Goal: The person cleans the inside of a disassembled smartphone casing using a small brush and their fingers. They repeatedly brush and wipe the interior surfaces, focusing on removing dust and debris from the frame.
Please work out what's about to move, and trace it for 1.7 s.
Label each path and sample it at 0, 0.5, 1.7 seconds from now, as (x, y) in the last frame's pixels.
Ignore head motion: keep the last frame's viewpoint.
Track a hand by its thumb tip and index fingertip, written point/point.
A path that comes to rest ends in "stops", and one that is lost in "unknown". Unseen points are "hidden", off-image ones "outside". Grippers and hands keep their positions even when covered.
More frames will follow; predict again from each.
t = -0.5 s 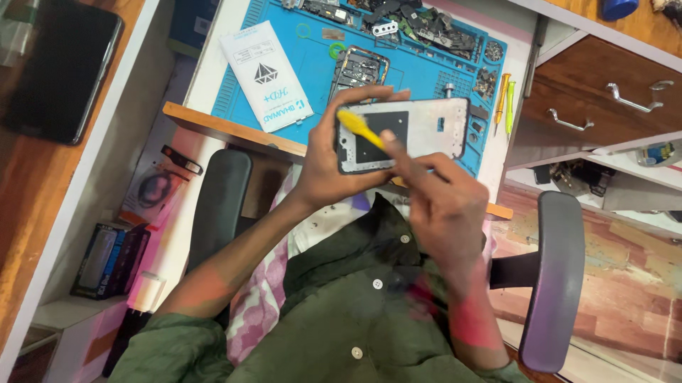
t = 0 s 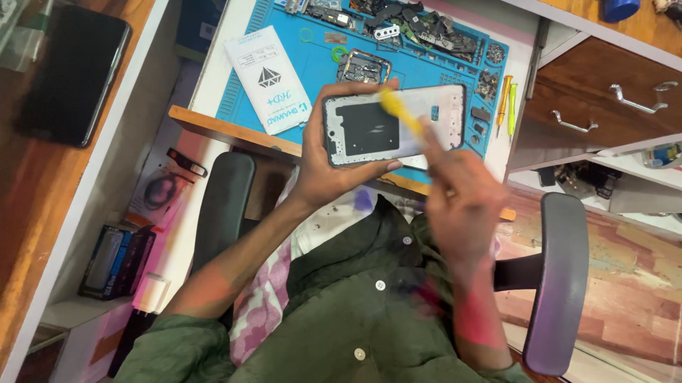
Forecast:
smartphone casing frame: (393, 126) (380, 121) (393, 127)
yellow toothbrush: (418, 130) (467, 141) (518, 135)
left hand: (395, 168)/(368, 96) (389, 163)/(356, 105) (398, 170)/(367, 105)
right hand: (442, 167)/(433, 126) (470, 157)/(474, 128) (516, 153)/(526, 126)

